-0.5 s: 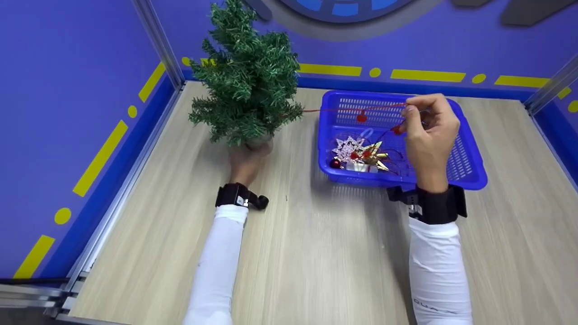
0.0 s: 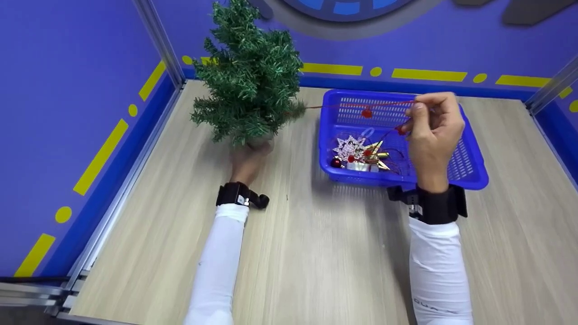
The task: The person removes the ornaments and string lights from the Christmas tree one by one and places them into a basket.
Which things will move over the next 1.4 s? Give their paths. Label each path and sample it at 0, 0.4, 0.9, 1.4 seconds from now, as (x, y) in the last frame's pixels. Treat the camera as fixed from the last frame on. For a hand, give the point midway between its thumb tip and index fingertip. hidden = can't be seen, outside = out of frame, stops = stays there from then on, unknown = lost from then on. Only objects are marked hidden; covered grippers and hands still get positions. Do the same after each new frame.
red string lights: (401, 128) (413, 133) (386, 149) (364, 156)
right hand: (424, 105) (445, 103) (406, 119) (377, 154)

